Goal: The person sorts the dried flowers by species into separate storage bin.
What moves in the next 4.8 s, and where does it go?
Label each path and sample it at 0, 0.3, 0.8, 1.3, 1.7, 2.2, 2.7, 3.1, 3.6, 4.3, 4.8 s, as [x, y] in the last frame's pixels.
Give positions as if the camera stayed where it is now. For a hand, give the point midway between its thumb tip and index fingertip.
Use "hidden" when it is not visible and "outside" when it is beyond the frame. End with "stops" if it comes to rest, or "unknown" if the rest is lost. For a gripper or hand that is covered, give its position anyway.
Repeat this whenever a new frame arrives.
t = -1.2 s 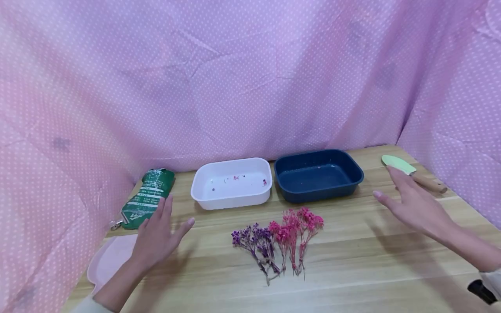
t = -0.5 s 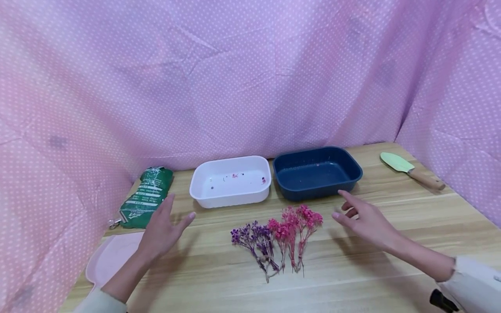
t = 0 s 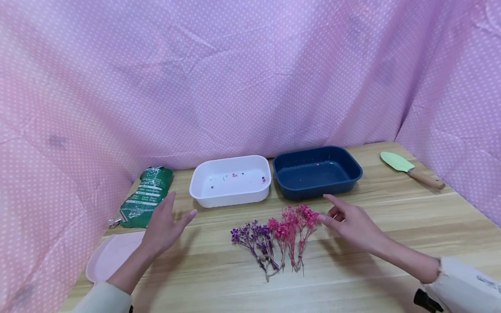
pink dried flower sprig: [306, 229] [306, 229] [307, 223] [308, 222] [309, 211] [306, 196] [287, 184] [269, 169] [253, 156] [241, 163] [234, 178]
left hand: [179, 200] [179, 197] [183, 193] [189, 187] stops
right hand: [320, 208] [309, 218] [300, 230] [314, 224] [317, 219] [313, 206] [291, 196] [272, 178] [254, 162] [244, 168] [245, 171]

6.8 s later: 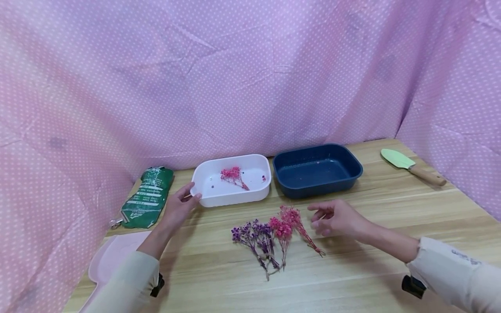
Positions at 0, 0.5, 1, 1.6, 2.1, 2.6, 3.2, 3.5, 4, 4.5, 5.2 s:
pink dried flower sprig: [300, 228] [296, 226] [301, 222] [295, 200] [273, 182] [258, 169] [247, 166] [247, 178] stops
right hand: [311, 219] [298, 230] [303, 222] [296, 202] [274, 184] [259, 169] [245, 164] [244, 167] [257, 164] [284, 186] [293, 207]

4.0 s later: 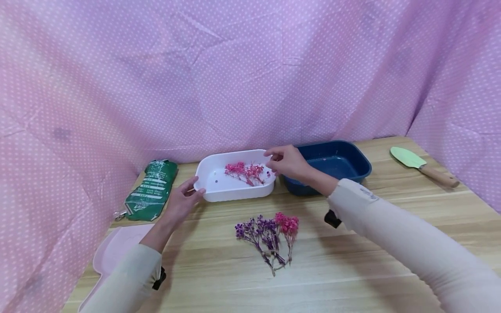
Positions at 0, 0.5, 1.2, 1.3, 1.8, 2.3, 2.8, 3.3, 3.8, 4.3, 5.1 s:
pink dried flower sprig: [289, 231] [289, 231] [289, 231] [289, 231] [289, 231] [290, 229] [296, 207] [285, 185] [272, 175] [258, 154] [246, 178]
right hand: [263, 160] [291, 184] [299, 206] [299, 210] [287, 237] [296, 232] [299, 210] [287, 190] [275, 179] [260, 157] [255, 156]

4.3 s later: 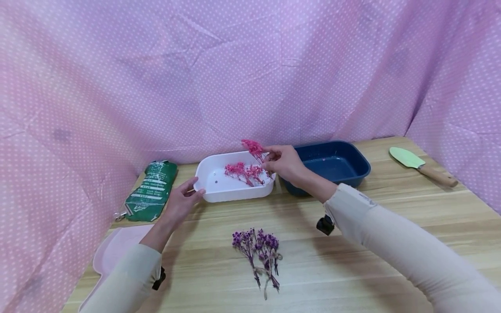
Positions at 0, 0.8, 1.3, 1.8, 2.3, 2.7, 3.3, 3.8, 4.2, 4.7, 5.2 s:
pink dried flower sprig: [258, 155] [246, 177] stops
left hand: [196, 184] [196, 183] [196, 184] [196, 184] [194, 181] [189, 190] [196, 222] [202, 234] [209, 240] [213, 243] [227, 247]
right hand: [260, 157] [254, 156] [279, 161] [317, 180] [336, 191] [353, 188] [373, 173] [372, 162] [367, 160] stops

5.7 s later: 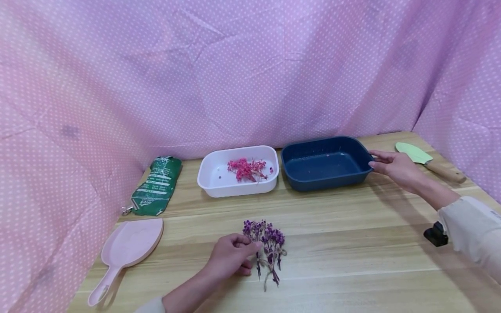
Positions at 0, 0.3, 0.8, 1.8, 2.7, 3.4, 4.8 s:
purple dried flower sprig: [255, 240] [256, 238] [249, 223] [270, 176] [290, 153] [300, 169] [298, 167]
left hand: [256, 248] [255, 253] [247, 238] [270, 187] [291, 160] [296, 155] [244, 235]

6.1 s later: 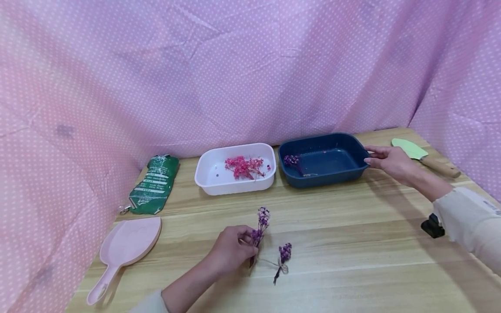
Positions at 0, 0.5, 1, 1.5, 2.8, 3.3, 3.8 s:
purple dried flower sprig: [259, 233] [265, 209] [268, 181] [279, 164] [290, 159] stops
left hand: [257, 249] [264, 223] [266, 194] [280, 175] [284, 174] [253, 214] [265, 236]

